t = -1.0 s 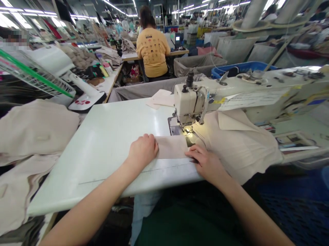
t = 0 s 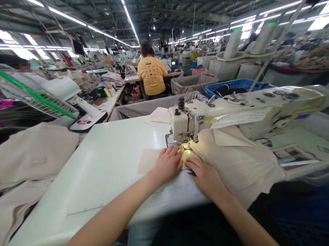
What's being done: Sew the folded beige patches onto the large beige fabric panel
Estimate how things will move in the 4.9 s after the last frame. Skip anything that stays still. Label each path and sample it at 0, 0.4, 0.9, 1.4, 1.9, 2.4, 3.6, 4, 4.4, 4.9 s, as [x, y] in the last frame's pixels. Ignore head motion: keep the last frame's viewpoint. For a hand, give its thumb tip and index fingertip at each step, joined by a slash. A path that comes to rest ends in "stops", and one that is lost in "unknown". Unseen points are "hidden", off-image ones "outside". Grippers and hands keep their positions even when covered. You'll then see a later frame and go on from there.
folded beige fabric patch: [162, 161] [162, 159] [162, 155] [160, 144] [160, 144] [173, 180] [179, 162] [179, 160] [179, 158] [179, 157]
left hand: [182, 161]/[184, 153] [181, 160]/[184, 152] [182, 168]/[184, 165] [179, 153]/[181, 152] [178, 153]/[183, 150] [181, 165]/[182, 161] [179, 166]/[183, 159] [181, 171]/[187, 163] [180, 171]/[185, 162] [179, 169]/[184, 160]
right hand: [197, 172]/[184, 166] [195, 170]/[184, 164] [195, 170]/[183, 161] [190, 162]/[181, 156] [191, 167]/[181, 159] [192, 169]/[184, 160] [198, 171]/[193, 168] [197, 173]/[193, 169] stops

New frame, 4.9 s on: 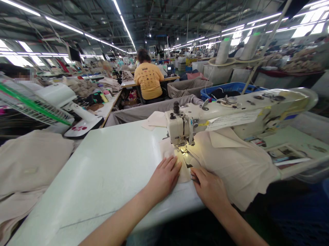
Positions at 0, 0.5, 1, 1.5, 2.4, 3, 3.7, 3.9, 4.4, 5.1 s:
folded beige fabric patch: [176, 161] [162, 144] [162, 125] stops
folded beige fabric patch: hidden hidden [219, 160] [204, 169] [168, 175] [170, 181] [171, 182] [170, 182] [170, 182] [167, 180]
left hand: [177, 173]/[182, 164] [162, 165]/[166, 159] [165, 158]/[167, 150] [191, 188]/[203, 181] [150, 176]/[149, 187] [144, 187]/[149, 187] [143, 188]/[150, 184] [143, 187]/[149, 182] [143, 185]/[150, 183] [145, 182]/[149, 182]
right hand: [197, 177]/[190, 172] [196, 178]/[189, 173] [224, 169]/[215, 160] [202, 195]/[199, 197] [186, 175]/[193, 175] [188, 180]/[191, 180] [188, 179]/[191, 179] [187, 179]/[190, 178] [188, 179]/[190, 178] [189, 172]/[187, 176]

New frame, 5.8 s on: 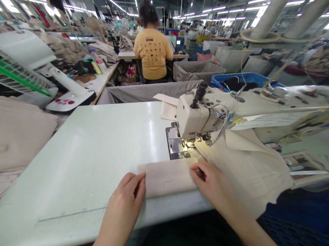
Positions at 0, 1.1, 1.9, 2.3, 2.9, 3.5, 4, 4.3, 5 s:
folded beige fabric patch: [169, 178] [177, 147] [179, 145] [176, 145] [172, 126] [171, 126] [159, 165] [159, 163] [159, 143]
left hand: [145, 179]/[147, 175] [177, 139]/[180, 131] [178, 150]/[179, 150] [183, 165]/[186, 161] [178, 152]/[186, 147] [178, 151]/[183, 145] [189, 186]/[190, 173] [187, 183]/[190, 170] [182, 154]/[183, 147]
right hand: [194, 171]/[192, 173] [187, 172]/[186, 167] [188, 170]/[185, 165] [189, 167]/[185, 162] [189, 165]/[184, 157] [189, 164]/[184, 158] [193, 176]/[188, 167] [192, 175]/[187, 170] [187, 160]/[185, 156]

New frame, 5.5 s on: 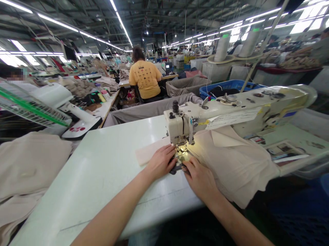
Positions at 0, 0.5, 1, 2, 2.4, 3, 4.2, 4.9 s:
folded beige fabric patch: [156, 151] [151, 167] [162, 186] [158, 169] [159, 165] [160, 165] [157, 148] [159, 148]
left hand: [177, 159]/[179, 151] [177, 175]/[178, 161] [158, 162]/[161, 160] [180, 168]/[182, 159] [181, 163]/[182, 155] [181, 163]/[182, 154] [176, 158]/[180, 154] [175, 158]/[180, 153]
right hand: [185, 168]/[183, 165] [188, 168]/[186, 167] [193, 168]/[188, 163] [196, 177]/[182, 171] [195, 172]/[183, 171] [193, 170]/[182, 169] [189, 165]/[181, 161] [189, 168]/[182, 162]

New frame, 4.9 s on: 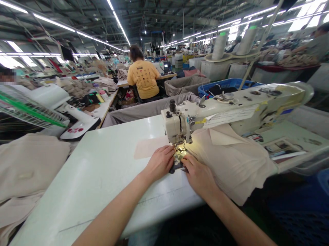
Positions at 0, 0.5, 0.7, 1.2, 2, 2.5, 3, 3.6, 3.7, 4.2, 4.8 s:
folded beige fabric patch: [156, 148] [184, 187] [183, 185] [178, 170] [173, 161] [171, 161] [155, 173] [151, 114] [151, 114] hidden hidden
folded beige fabric patch: hidden hidden hidden hidden hidden hidden hidden hidden hidden [222, 153] [202, 169]
left hand: [173, 157]/[178, 152] [180, 173]/[183, 168] [179, 175]/[183, 169] [176, 165]/[178, 160] [175, 163]/[178, 158] [175, 164]/[178, 158] [173, 194]/[174, 175] [166, 152]/[168, 144] [168, 155]/[171, 148] [161, 155]/[164, 152] [180, 189]/[188, 185]
right hand: [188, 167]/[180, 161] [192, 174]/[183, 170] [194, 178]/[185, 176] [188, 167]/[181, 166] [191, 173]/[186, 169] [192, 173]/[186, 168] [192, 173]/[186, 169] [202, 174]/[192, 169] [215, 171]/[205, 163] [228, 162]/[219, 163] [191, 199]/[187, 199]

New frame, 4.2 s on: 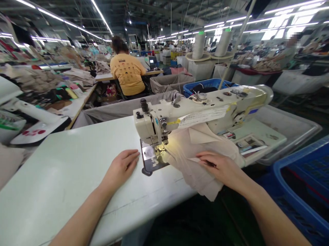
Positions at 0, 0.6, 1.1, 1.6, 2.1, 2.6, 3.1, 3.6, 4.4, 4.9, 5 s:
folded beige fabric patch: [198, 154] [178, 171] [146, 180] [146, 175] [148, 181] [150, 182] [149, 182] [147, 181] stops
left hand: [138, 159]/[142, 155] [156, 195]/[164, 188] [118, 196]/[127, 197] [120, 180]/[118, 194] [118, 187]/[114, 177] [119, 189]/[122, 191] [120, 187]/[127, 186] [121, 186]/[127, 185] [123, 184]/[127, 185] [123, 185]/[126, 182] [124, 184]/[127, 181]
right hand: [203, 162]/[196, 163] [165, 204]/[162, 203] [172, 197]/[167, 201] [167, 174]/[173, 176] [168, 177]/[171, 176] [170, 178]/[174, 177] [170, 177]/[173, 178] [169, 176]/[170, 174] [169, 172]/[167, 175] [171, 174]/[167, 174] [172, 175]/[168, 174]

